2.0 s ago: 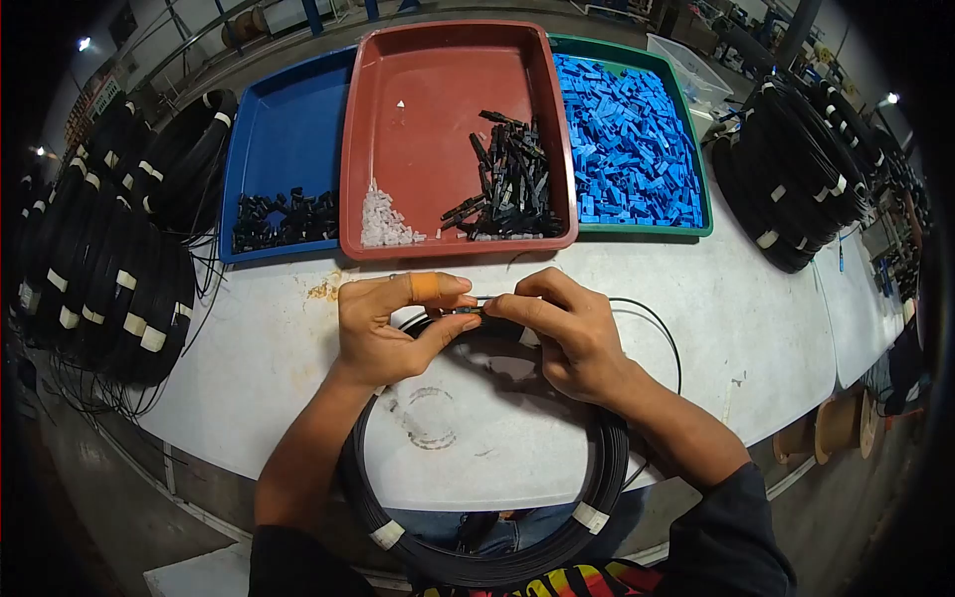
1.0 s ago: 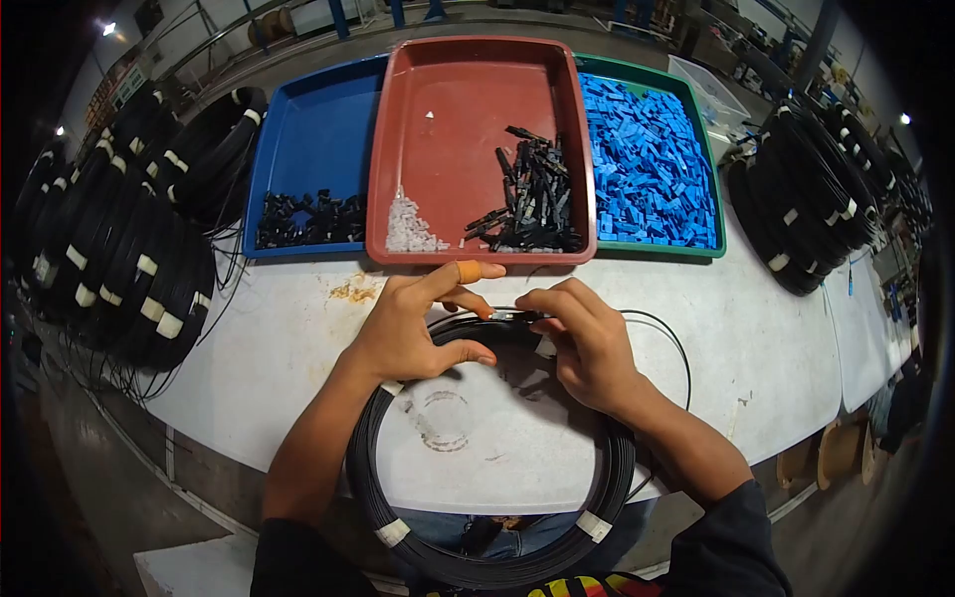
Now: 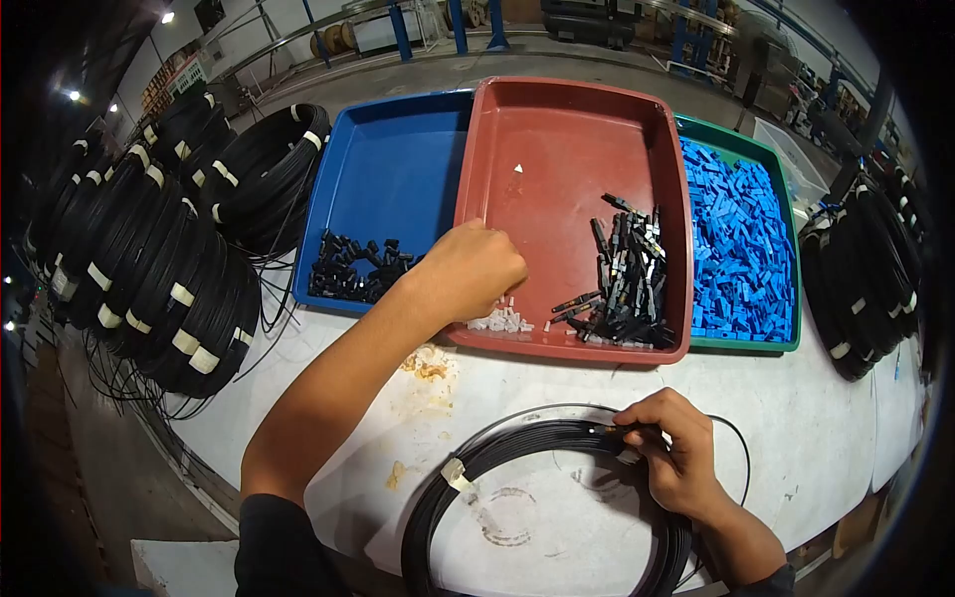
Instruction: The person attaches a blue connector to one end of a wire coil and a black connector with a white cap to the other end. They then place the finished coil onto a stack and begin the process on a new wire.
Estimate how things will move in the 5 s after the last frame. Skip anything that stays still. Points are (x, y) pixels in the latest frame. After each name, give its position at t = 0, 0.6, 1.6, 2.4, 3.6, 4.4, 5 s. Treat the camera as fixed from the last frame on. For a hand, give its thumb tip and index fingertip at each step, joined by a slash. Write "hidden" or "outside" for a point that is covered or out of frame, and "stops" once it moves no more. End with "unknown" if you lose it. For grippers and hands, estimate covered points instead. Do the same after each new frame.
black wire coil: (546, 530) (546, 527) (566, 556) (572, 555) (559, 557) (559, 556) (596, 561)
black connector: (612, 428) (616, 431) (649, 408) (634, 411) (609, 443) (604, 441) (598, 438)
left hand: (490, 291)/(494, 287) (503, 282)/(503, 277) (597, 396)/(603, 384) (590, 412)/(603, 402) (582, 476)/(600, 438) (583, 476)/(592, 441) (527, 457)/(555, 404)
right hand: (630, 434)/(621, 420) (631, 434)/(622, 420) (665, 421)/(664, 406) (653, 421)/(654, 407) (631, 447)/(629, 442) (629, 448)/(624, 439) (612, 447)/(616, 433)

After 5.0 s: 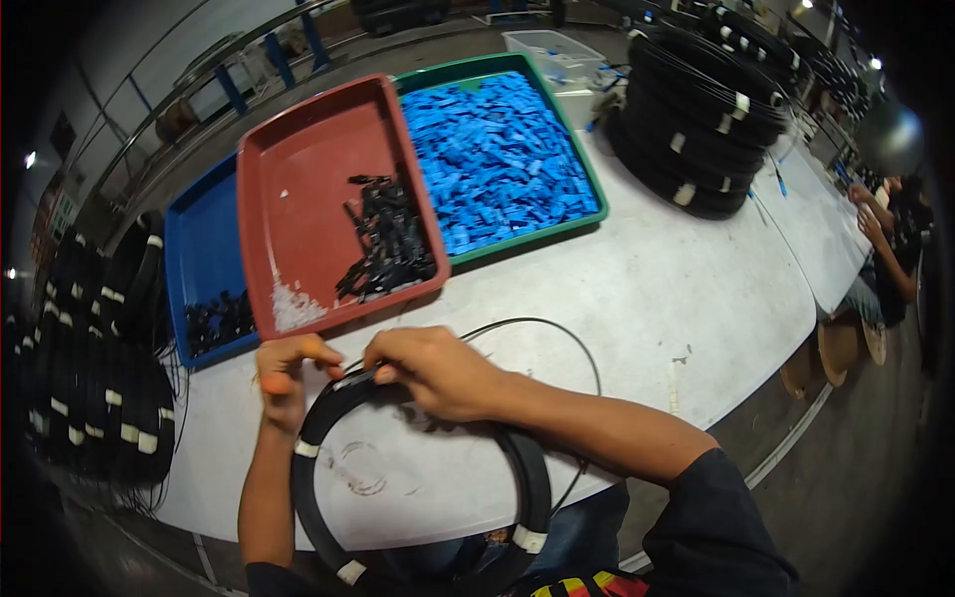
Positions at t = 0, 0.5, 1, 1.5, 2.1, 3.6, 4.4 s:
black wire coil: (421, 485) (431, 458) (427, 437) (429, 438) (429, 441) (392, 498) (391, 495)
left hand: (263, 394)/(336, 361) (440, 227)/(449, 208) (500, 178)/(503, 166) (497, 178)/(503, 169) (503, 177)/(508, 169) (343, 384)/(345, 366) (355, 383)/(349, 368)
right hand: (378, 378)/(374, 364) (395, 392)/(388, 380) (398, 394)/(379, 374) (397, 393)/(381, 375) (385, 395)/(381, 376) (400, 372)/(372, 363) (410, 384)/(363, 371)

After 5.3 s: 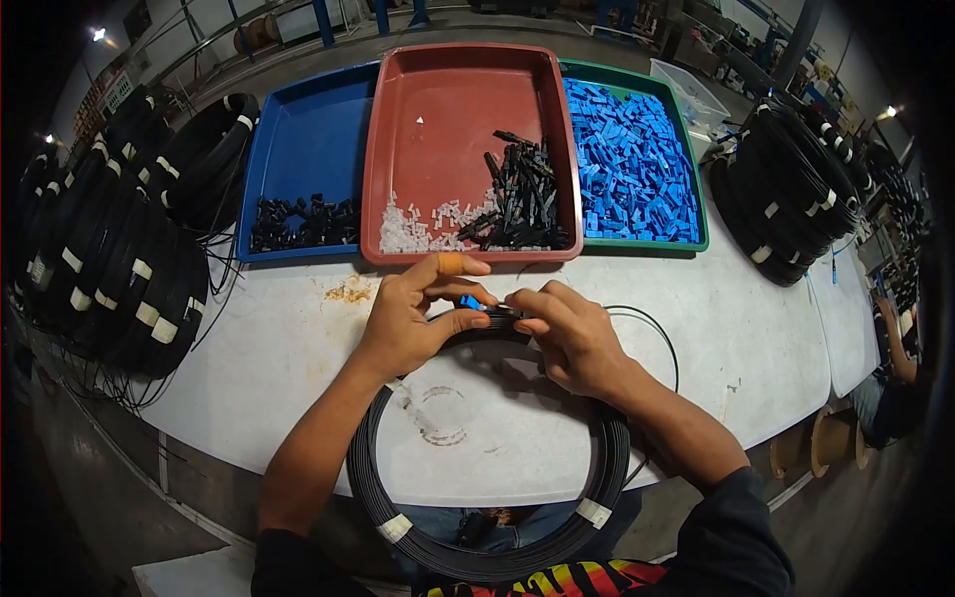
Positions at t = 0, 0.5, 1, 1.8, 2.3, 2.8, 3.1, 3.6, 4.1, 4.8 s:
blue connector housing: (472, 303) (463, 297) (464, 304) (472, 308) (478, 310) (488, 316) (480, 315) (476, 306) (471, 320) (474, 334)
left hand: (487, 318)/(480, 274) (475, 316)/(453, 283) (471, 322)/(444, 300) (452, 321)/(466, 306) (457, 317)/(472, 304) (495, 327)/(493, 285) (481, 325)/(468, 288) (481, 318)/(469, 280) (481, 327)/(471, 295) (487, 344)/(489, 288)
right hand: (527, 329)/(505, 308) (529, 315)/(533, 298) (528, 316)/(530, 299) (528, 317)/(532, 301) (532, 314)/(530, 301) (529, 319)/(525, 304) (524, 313)/(536, 290) (540, 311)/(539, 304) (523, 317)/(533, 305) (533, 335)/(526, 323)

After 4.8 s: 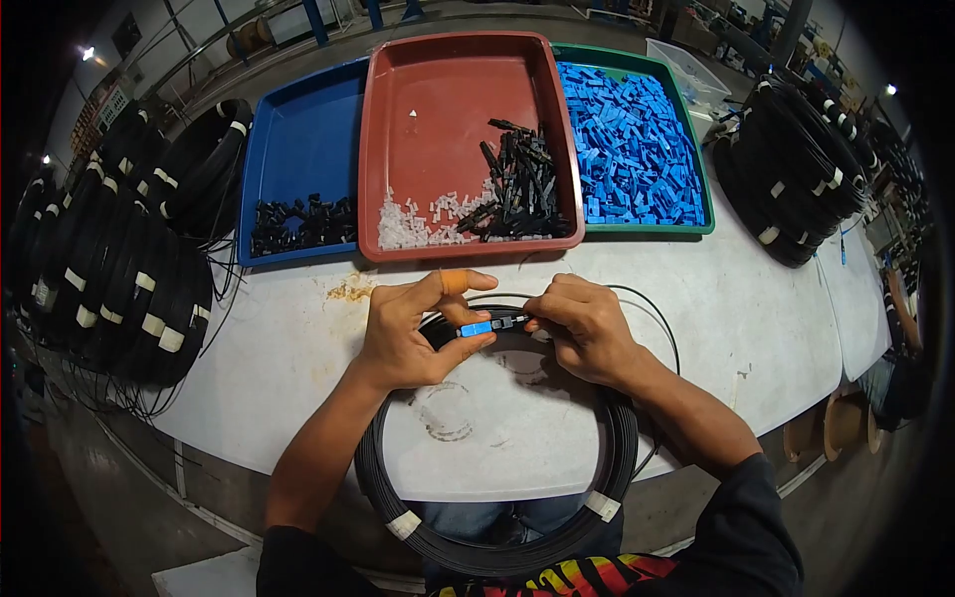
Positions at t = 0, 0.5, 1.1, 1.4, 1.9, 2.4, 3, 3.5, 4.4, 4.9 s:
left hand: (488, 338)/(486, 281) (485, 329)/(480, 263) (482, 330)/(471, 266) (486, 323)/(486, 304) (499, 340)/(495, 328) stops

